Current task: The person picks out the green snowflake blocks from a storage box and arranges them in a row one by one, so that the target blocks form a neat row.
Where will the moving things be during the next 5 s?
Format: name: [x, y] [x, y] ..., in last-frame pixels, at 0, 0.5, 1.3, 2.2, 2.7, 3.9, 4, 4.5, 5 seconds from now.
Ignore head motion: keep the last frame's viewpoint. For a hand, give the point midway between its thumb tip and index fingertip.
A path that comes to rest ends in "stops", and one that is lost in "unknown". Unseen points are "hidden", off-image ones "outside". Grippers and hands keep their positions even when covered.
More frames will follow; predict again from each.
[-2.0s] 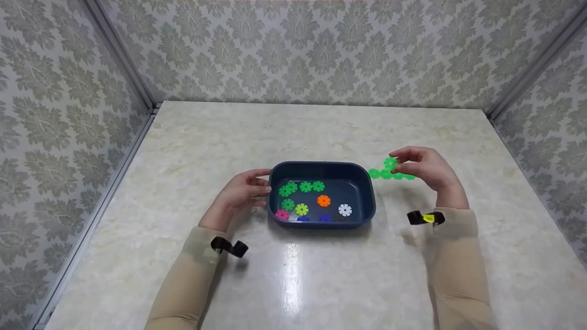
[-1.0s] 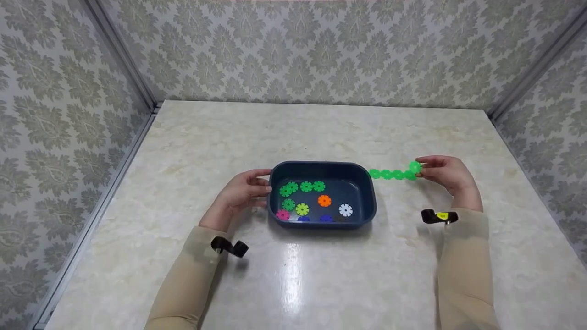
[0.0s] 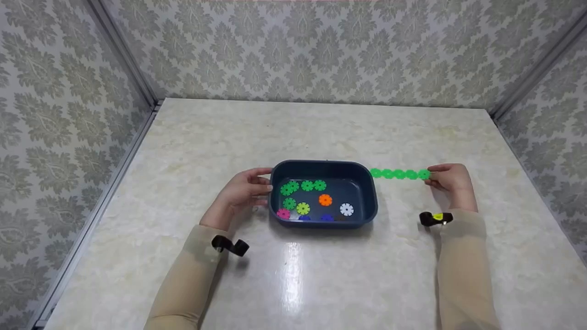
right hand: [424, 172] [420, 165] [383, 152] [333, 165] [315, 179] [311, 193] stops

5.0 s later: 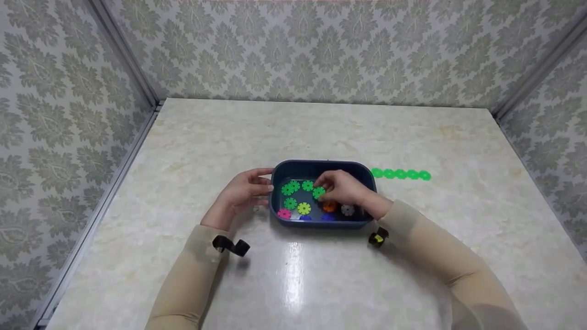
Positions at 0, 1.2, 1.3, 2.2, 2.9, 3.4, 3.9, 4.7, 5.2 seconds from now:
green snowflake block: [319, 193] [368, 172] [378, 171] [436, 167] [439, 174] stops
right hand: [312, 192] [363, 171] [372, 169] [429, 164] [433, 171] [431, 172] [432, 172] [427, 160] [394, 149]

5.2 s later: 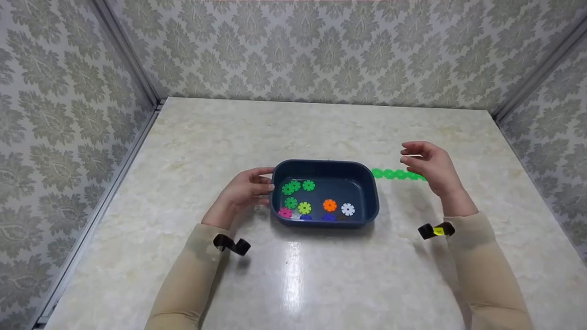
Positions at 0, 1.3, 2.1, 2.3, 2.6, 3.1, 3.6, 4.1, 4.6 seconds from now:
green snowflake block: [308, 185] [308, 185] [309, 189] [309, 192] [311, 195] [310, 195] [312, 195] [321, 184] [340, 175]
right hand: [395, 150] [305, 176] [303, 189] [303, 192] [306, 195] [305, 194] [305, 194] [316, 183] [336, 174]

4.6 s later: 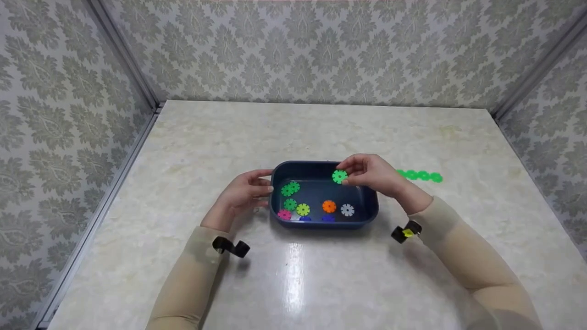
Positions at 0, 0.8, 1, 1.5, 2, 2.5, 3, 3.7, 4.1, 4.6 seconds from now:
green snowflake block: [339, 176] [396, 161] [408, 159] [438, 160] [452, 173] [449, 175] stops
right hand: [335, 175] [391, 159] [402, 157] [434, 157] [448, 169] [446, 172] [447, 172] [436, 158] [398, 147] [341, 159]

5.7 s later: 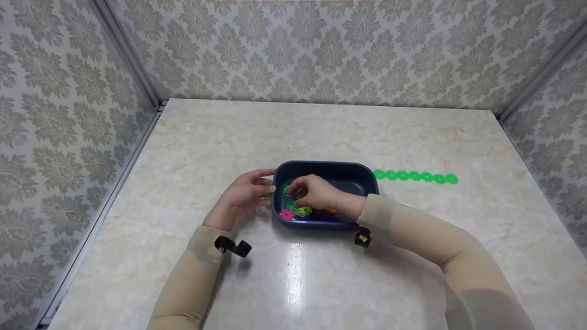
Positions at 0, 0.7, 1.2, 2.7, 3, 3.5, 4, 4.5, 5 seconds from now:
green snowflake block: [292, 204] [293, 205] [295, 204] [339, 180] [359, 174] [398, 166] [435, 161] [464, 169] [465, 174]
right hand: [286, 198] [285, 205] [285, 207] [334, 178] [353, 172] [390, 164] [428, 157] [458, 165] [462, 171]

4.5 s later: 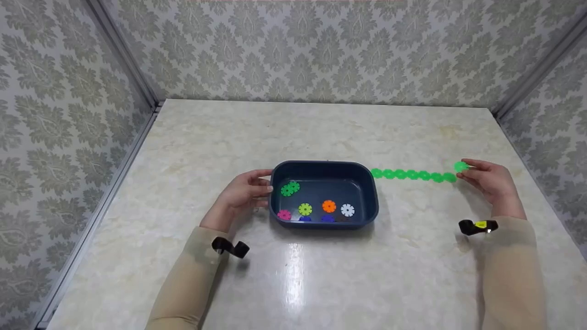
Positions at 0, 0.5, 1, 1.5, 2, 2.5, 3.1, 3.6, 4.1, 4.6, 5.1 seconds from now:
right hand: [456, 163] [460, 170] [460, 172] [454, 159] [416, 144] [371, 145] [314, 163] [287, 183] [282, 189] [284, 194] [284, 197]

